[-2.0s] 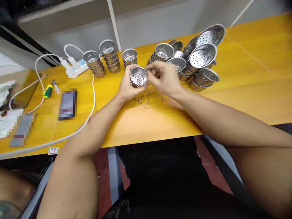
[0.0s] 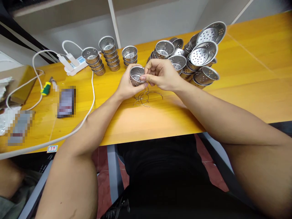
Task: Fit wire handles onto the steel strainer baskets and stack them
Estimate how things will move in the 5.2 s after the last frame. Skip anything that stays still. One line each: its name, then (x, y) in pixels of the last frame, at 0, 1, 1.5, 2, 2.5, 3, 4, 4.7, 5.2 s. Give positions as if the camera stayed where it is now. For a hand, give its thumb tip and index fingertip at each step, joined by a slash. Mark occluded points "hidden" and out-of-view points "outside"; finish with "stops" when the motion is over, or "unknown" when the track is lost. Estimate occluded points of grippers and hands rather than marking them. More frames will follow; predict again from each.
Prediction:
perforated steel strainer basket: (137, 75) (133, 71) (135, 72) (137, 73) (176, 26) (168, 40) stops
perforated steel strainer basket: hidden hidden hidden hidden (137, 74) (137, 74) (133, 74) (132, 72) (130, 72)
thin curved wire handle: (143, 73) (137, 67) (138, 67) hidden hidden hidden hidden hidden hidden
thin curved wire handle: hidden hidden hidden hidden hidden hidden hidden (138, 96) (141, 89)
left hand: (147, 84)/(141, 68) (142, 82)/(132, 62) (143, 83)/(134, 60) (144, 85)/(136, 62) (140, 79)/(131, 60) (142, 81)/(135, 67) (137, 80)/(131, 77) (137, 73)/(124, 60) (140, 74)/(128, 62)
right hand: (140, 82)/(144, 74) (137, 88)/(136, 73) (138, 87)/(137, 71) (138, 88)/(135, 77) (169, 45)/(167, 38) (165, 52)/(164, 47) (145, 93)/(141, 90) (140, 94)/(139, 96) (143, 90)/(141, 90)

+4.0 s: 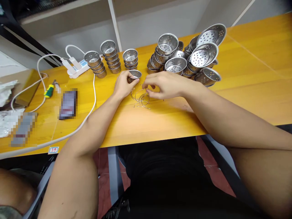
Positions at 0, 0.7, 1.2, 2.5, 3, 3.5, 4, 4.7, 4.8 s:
perforated steel strainer basket: (134, 76) (132, 74) (130, 74) (143, 79) (139, 80) (140, 78) (140, 78) (136, 74) (136, 74)
thin curved wire handle: hidden (139, 97) (141, 91) (147, 72) (143, 76) (145, 75) (146, 74) hidden hidden
left hand: (138, 82)/(132, 79) (138, 75)/(125, 63) (140, 76)/(129, 64) (149, 96)/(142, 71) (145, 92)/(142, 72) (146, 89)/(142, 71) (148, 87)/(143, 70) (143, 83)/(134, 64) (143, 83)/(134, 64)
right hand: (146, 94)/(142, 91) (140, 95)/(140, 98) (143, 92)/(141, 92) (140, 74)/(147, 75) (144, 83)/(144, 79) (143, 83)/(149, 77) (139, 84)/(146, 79) (139, 86)/(140, 76) (138, 88)/(139, 77)

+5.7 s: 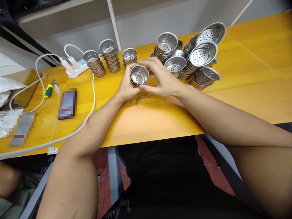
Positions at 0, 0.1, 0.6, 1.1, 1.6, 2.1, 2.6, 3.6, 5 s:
perforated steel strainer basket: (139, 76) (141, 77) (148, 72) (151, 79) (146, 79) (135, 71) (137, 70) (149, 78) (153, 78)
perforated steel strainer basket: (130, 55) (130, 55) (130, 55) (130, 55) (130, 55) (130, 55) (130, 55) (130, 55) (124, 63)
left hand: (145, 89)/(138, 65) (146, 92)/(140, 65) (146, 85)/(140, 69) (143, 89)/(144, 76) (143, 88)/(145, 77) (139, 79)/(135, 74) (139, 79)/(136, 74) (139, 80)/(134, 64) (131, 72)/(121, 61)
right hand: (138, 91)/(133, 67) (138, 91)/(133, 65) (143, 85)/(138, 59) (148, 82)/(145, 75) (147, 76)/(144, 78) (157, 93)/(157, 95) (148, 96)/(145, 96) (144, 82)/(143, 79) (135, 97)/(129, 96)

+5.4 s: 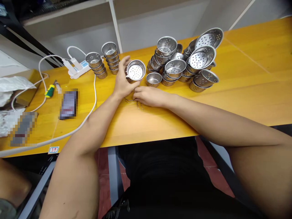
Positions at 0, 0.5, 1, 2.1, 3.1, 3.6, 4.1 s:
perforated steel strainer basket: (136, 71) (135, 73) (134, 71) (133, 69) (139, 72) (140, 77) (143, 76)
perforated steel strainer basket: hidden hidden hidden (133, 76) (129, 69) stops
thin curved wire handle: hidden hidden (137, 97) (146, 66) (149, 69) stops
left hand: (141, 83)/(128, 58) (142, 83)/(133, 64) (141, 81)/(130, 62) (140, 78)/(129, 59) (146, 84)/(136, 61) (148, 89)/(140, 67) (149, 93)/(141, 65)
right hand: (133, 99)/(132, 101) (140, 99)/(139, 102) (141, 97)/(141, 99) (146, 69)/(146, 71) (144, 71)/(148, 70) (141, 74)/(146, 73) (142, 72)/(147, 72)

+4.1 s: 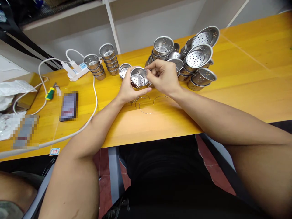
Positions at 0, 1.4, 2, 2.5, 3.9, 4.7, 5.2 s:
perforated steel strainer basket: (139, 77) (135, 78) (138, 78) (138, 78) (136, 76) (148, 67) (150, 75)
left hand: (146, 93)/(137, 66) (141, 88)/(138, 72) (145, 89)/(141, 71) (145, 90)/(140, 70) (144, 85)/(135, 66) (139, 79)/(131, 63) (133, 81)/(121, 64)
right hand: (138, 73)/(143, 73) (139, 77)/(140, 76) (137, 83)/(143, 76) (137, 83)/(146, 78) (142, 86)/(132, 76) (145, 75)/(144, 76) (146, 82)/(149, 83)

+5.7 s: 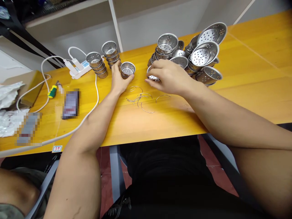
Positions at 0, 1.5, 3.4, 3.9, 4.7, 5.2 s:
perforated steel strainer basket: (128, 70) (133, 69) (140, 77) (141, 78) (139, 75) (140, 75)
thin curved wire handle: hidden (137, 97) (144, 74) (146, 73) (144, 72) hidden
left hand: (133, 76)/(122, 61) (140, 78)/(129, 62) (147, 87)/(143, 70) (150, 86)/(143, 69) (147, 84)/(139, 65) (146, 86)/(139, 63)
right hand: (145, 82)/(142, 80) (140, 96)/(141, 99) (144, 79)/(143, 77) (141, 80)/(146, 76) (144, 80)/(141, 79) (142, 88)/(138, 79)

